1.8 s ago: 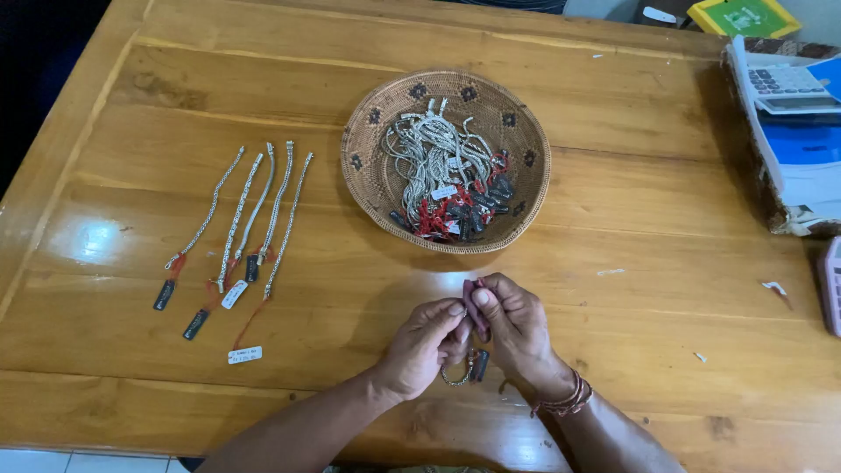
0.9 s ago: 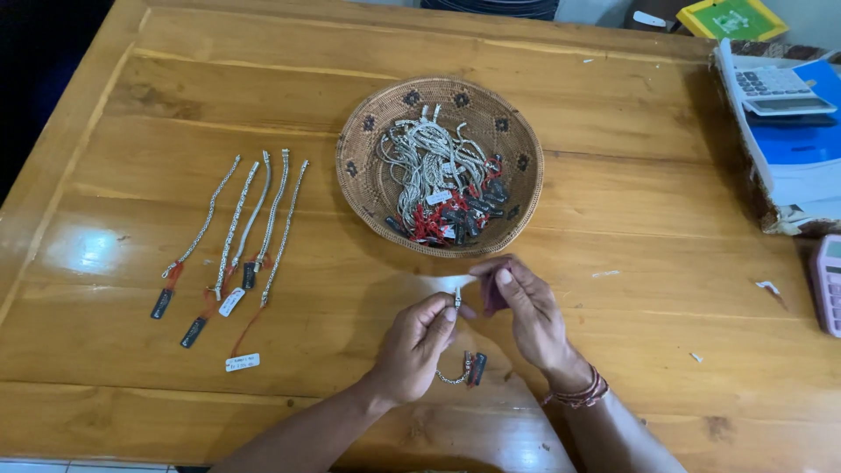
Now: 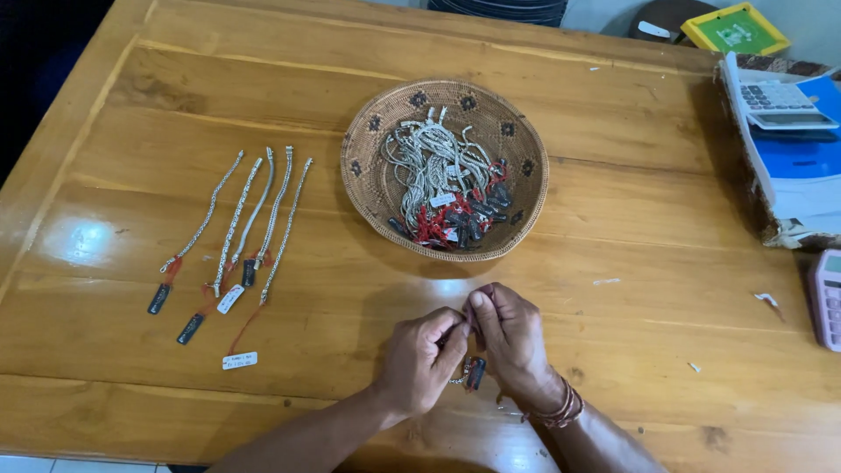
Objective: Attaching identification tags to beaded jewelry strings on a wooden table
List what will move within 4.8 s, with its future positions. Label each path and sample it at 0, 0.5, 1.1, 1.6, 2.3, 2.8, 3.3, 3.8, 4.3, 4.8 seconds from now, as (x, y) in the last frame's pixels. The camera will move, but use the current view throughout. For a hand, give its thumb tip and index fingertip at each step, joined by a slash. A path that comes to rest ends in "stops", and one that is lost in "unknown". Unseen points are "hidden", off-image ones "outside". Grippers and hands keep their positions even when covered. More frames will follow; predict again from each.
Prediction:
silver chain bracelet with dark tag on red string: (459, 377) (462, 375) (457, 376) (454, 348) (456, 367) (465, 347) (460, 368) (444, 363) (452, 371) (442, 368)
maroon polishing cloth: (478, 302) (482, 312) (469, 320) (482, 307) (470, 314) (479, 305) (473, 311) (499, 292) (477, 305) (473, 305)
left hand: (466, 325)/(455, 347) (462, 334)/(450, 346) (462, 328)/(456, 341) (462, 323)/(459, 331) (465, 328)/(464, 328) (471, 335)/(477, 329) (468, 331)/(472, 334) (466, 324)/(469, 320) (465, 330)/(473, 334) (462, 323)/(462, 328)
right hand: (475, 294)/(475, 322) (463, 315)/(466, 313) (475, 310)/(460, 286) (484, 291)/(478, 319) (464, 311)/(461, 311) (484, 292)/(484, 320) (472, 303)/(476, 327) (509, 287)/(498, 303) (475, 301)/(483, 333) (465, 312)/(460, 321)

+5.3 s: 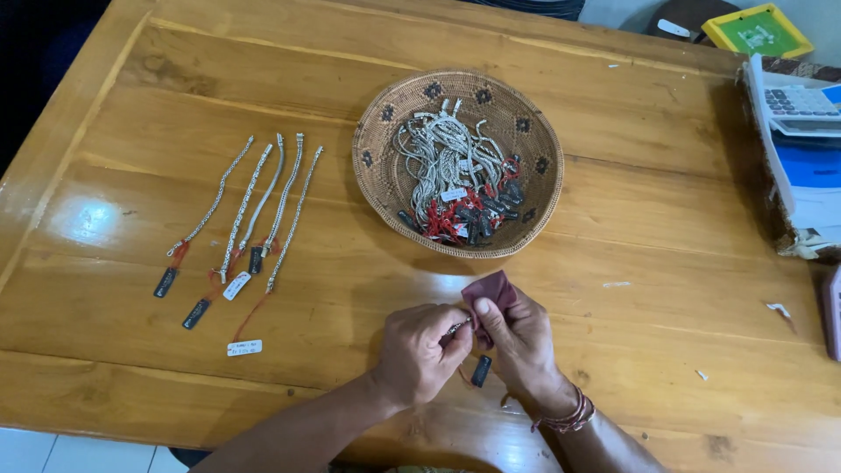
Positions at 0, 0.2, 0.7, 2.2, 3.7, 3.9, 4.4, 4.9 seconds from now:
silver chain bracelet with dark tag on red string: (456, 328) (461, 324) (452, 346) (463, 339) (477, 342) (465, 328) (472, 350) (473, 365)
maroon polishing cloth: (486, 297) (496, 294) (504, 285) (460, 341) (460, 313) (464, 312) (467, 324) (462, 349)
left hand: (468, 320)/(463, 332) (471, 325)/(471, 327) (466, 310)/(468, 311) (470, 320)/(475, 309) (453, 294)/(454, 293) (459, 310)/(458, 304) (465, 311)/(436, 329) (465, 323)/(444, 332)
right hand: (479, 300)/(467, 301) (487, 293)/(487, 323) (499, 285)/(486, 276) (465, 330)/(438, 297) (474, 313)/(457, 306) (459, 321)/(458, 312) (472, 324)/(466, 324) (468, 327)/(465, 346)

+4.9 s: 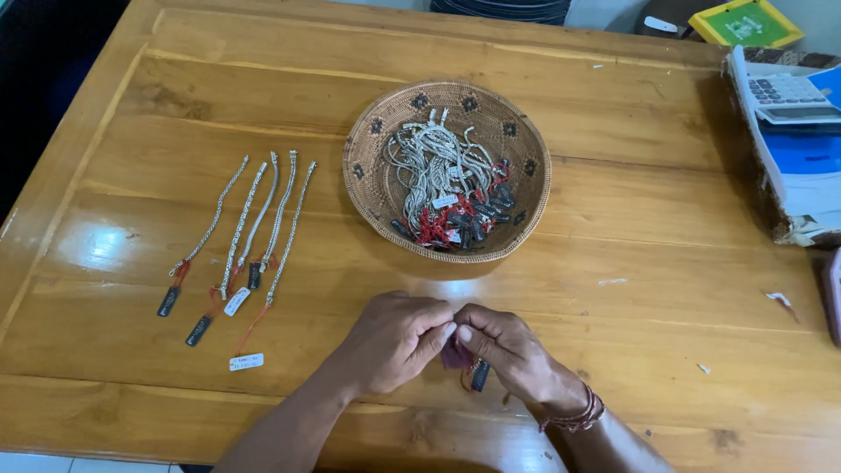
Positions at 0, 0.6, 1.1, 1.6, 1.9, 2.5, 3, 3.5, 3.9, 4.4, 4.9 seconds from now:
silver chain bracelet with dark tag on red string: (467, 368) (465, 369) (444, 329) (438, 316) (452, 339) (427, 312) (431, 312) (423, 306) (408, 297) (457, 324) (450, 323)
maroon polishing cloth: (455, 352) (453, 353) (448, 351) (455, 346) (460, 364) (451, 342) (446, 331) (439, 338) (464, 334) (462, 323) (468, 336)
left hand: (456, 326)/(436, 336) (455, 332)/(427, 341) (444, 322)/(413, 336) (419, 300)/(402, 321) (452, 334)/(417, 344) (395, 275)/(403, 298) (408, 294)/(429, 308) (391, 278)/(408, 295) (349, 245)/(353, 263) (457, 336)/(445, 346) (443, 320)/(424, 335)
right hand: (459, 330)/(458, 349) (460, 329)/(462, 355) (457, 334)/(443, 348) (460, 329)/(454, 355) (457, 341)/(456, 361) (457, 327)/(458, 346) (450, 325)/(429, 324) (443, 328)/(449, 347) (464, 316)/(465, 338) (470, 326)/(462, 334) (466, 322)/(476, 338)

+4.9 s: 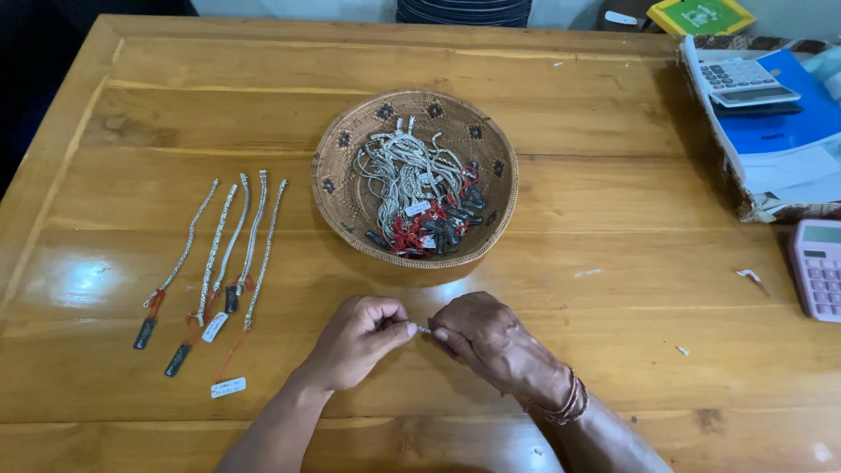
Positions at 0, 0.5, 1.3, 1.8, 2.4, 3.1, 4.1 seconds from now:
silver chain bracelet with dark tag on red string: (423, 330) (417, 336) (415, 327) (433, 323) (418, 311) (434, 326) (433, 326)
maroon polishing cloth: (440, 342) (418, 350) (436, 338) (442, 309) (463, 305) (441, 328) (443, 331)
left hand: (418, 328)/(399, 344) (420, 332)/(401, 345) (396, 328)/(385, 345) (432, 324)/(426, 349) (421, 314)/(433, 318) (436, 327)/(424, 346) (433, 328)/(423, 346)
right hand: (436, 328)/(448, 343) (417, 340)/(413, 341) (433, 326)/(432, 344) (450, 308)/(437, 303) (471, 295)/(457, 285) (439, 313)/(436, 315) (437, 315)/(436, 312)

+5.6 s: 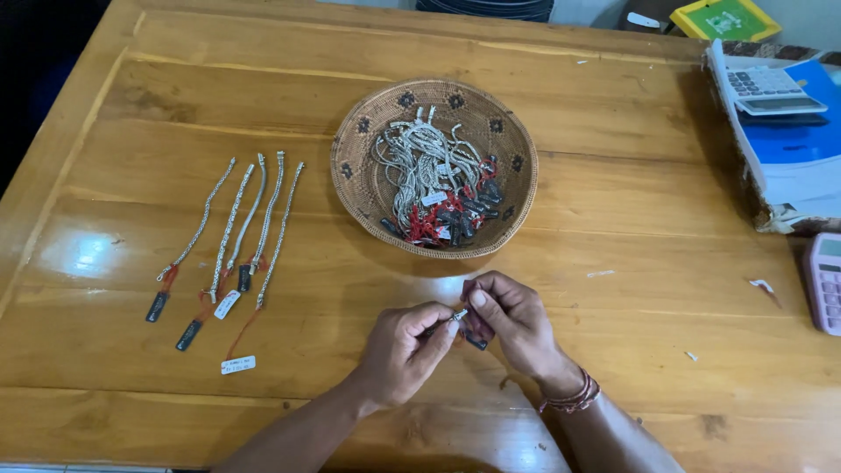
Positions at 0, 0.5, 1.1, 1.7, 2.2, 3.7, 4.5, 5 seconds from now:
silver chain bracelet with dark tag on red string: (456, 318) (443, 332) (453, 328) (444, 314) (452, 331) (435, 317) (382, 328) (449, 316)
maroon polishing cloth: (474, 315) (471, 320) (471, 316) (478, 309) (462, 310) (450, 317) (461, 328) (469, 314)
left hand: (459, 324)/(468, 334) (456, 339)/(433, 354) (457, 316)/(463, 332) (442, 304)/(447, 319) (454, 311)/(450, 332) (444, 302)/(448, 327) (449, 312)/(437, 343) (456, 319)/(456, 327)
right hand: (477, 294)/(470, 304) (458, 324)/(460, 317) (457, 319)/(455, 313) (477, 296)/(458, 297) (463, 301)/(455, 312) (450, 313)/(453, 306) (456, 319)/(458, 313) (468, 297)/(474, 314)

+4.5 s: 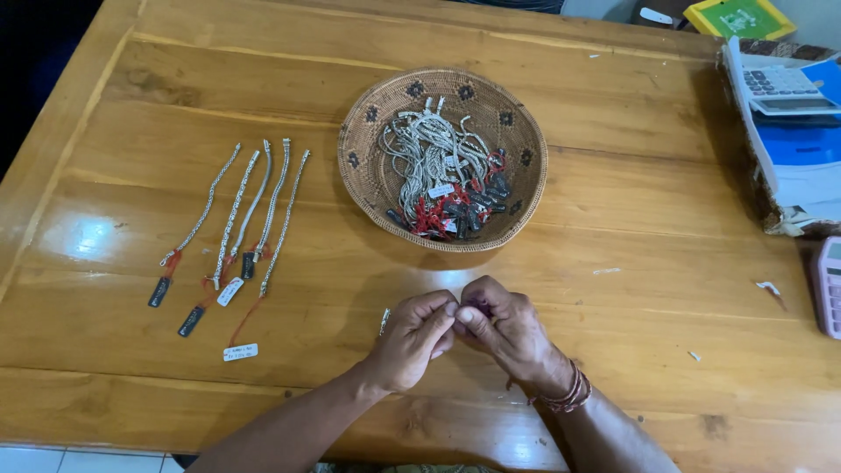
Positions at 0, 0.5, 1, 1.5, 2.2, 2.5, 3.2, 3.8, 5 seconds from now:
silver chain bracelet with dark tag on red string: (386, 319) (454, 309) (444, 312) (454, 326) (460, 314) (448, 318) (449, 300) (456, 296) (449, 307)
maroon polishing cloth: (467, 322) (474, 308) (458, 310) (463, 302) (477, 295) (474, 305) (464, 297) (479, 299) (464, 299)
left hand: (455, 305)/(442, 337) (461, 313)/(461, 321) (451, 308)/(461, 310) (458, 309)/(460, 319) (464, 318)/(464, 329) (464, 319)/(461, 331) (450, 303)/(470, 310) (450, 297)/(468, 305) (446, 289)/(458, 313)
right hand: (462, 312)/(463, 307) (473, 291)/(479, 309) (461, 303)/(450, 293) (456, 302)/(458, 303) (474, 294)/(487, 320) (471, 294)/(479, 316) (464, 292)/(466, 310) (484, 274)/(463, 282) (472, 291)/(473, 290)

